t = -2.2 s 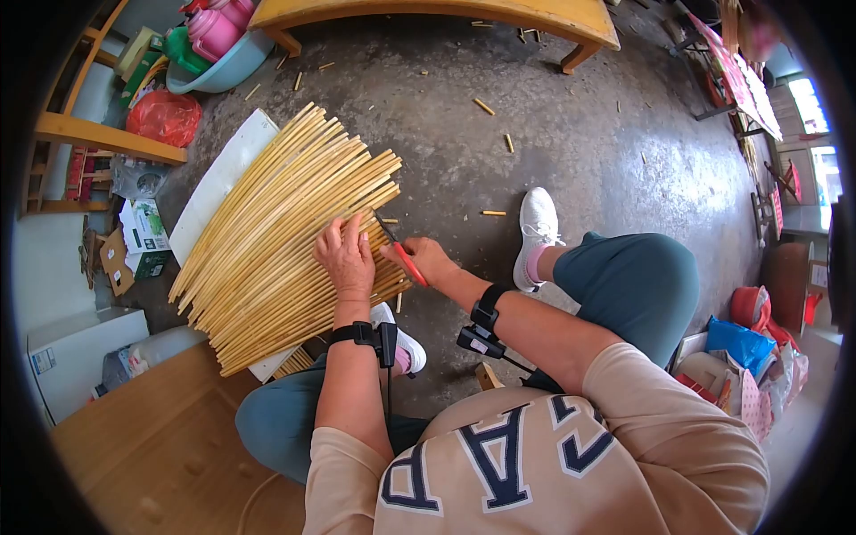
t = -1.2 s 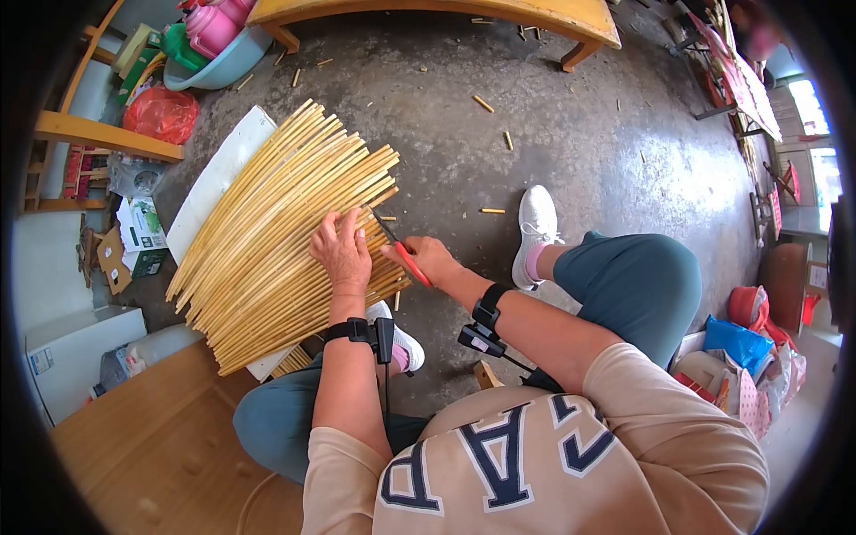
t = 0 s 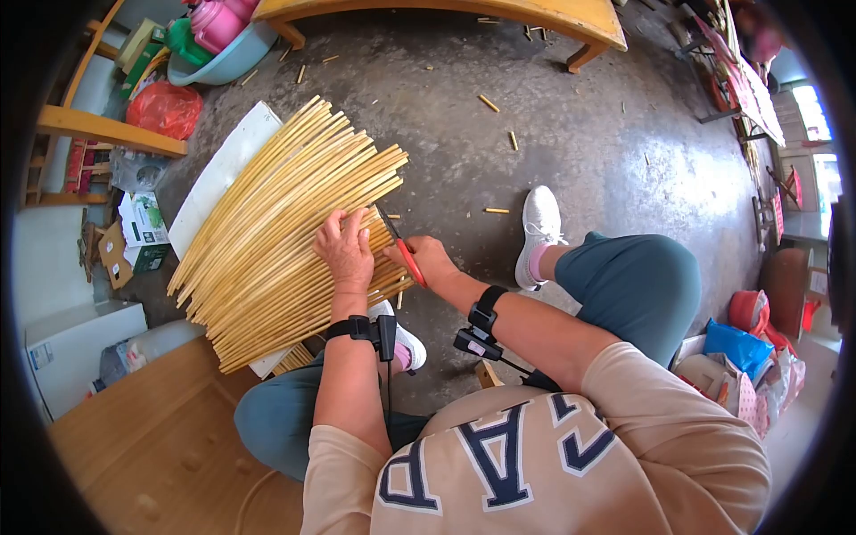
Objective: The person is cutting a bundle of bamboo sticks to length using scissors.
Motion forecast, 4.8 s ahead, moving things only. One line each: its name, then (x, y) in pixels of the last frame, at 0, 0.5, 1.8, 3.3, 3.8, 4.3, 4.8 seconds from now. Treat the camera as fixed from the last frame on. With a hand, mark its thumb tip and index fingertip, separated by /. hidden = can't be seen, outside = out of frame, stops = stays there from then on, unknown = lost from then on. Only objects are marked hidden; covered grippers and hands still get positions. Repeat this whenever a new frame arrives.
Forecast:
red-handled scissors: (401, 246) (403, 245) (410, 246) (407, 243) (400, 235) (415, 238) (425, 216)
bundle of bamboo sticks: (286, 234) (285, 234) (286, 235) (285, 234) (284, 234) (283, 237) (253, 272)
left hand: (365, 229)/(363, 207) (366, 228)/(360, 202) (368, 228)/(361, 199) (374, 225)/(360, 197) (373, 225)/(360, 199) (374, 226)/(361, 198) (133, 298)/(130, 276)
right hand: (385, 247)/(406, 254) (383, 240)/(409, 251) (391, 240)/(413, 254) (388, 236)/(410, 251) (379, 228)/(402, 248) (392, 231)/(411, 248) (402, 223)/(402, 227)

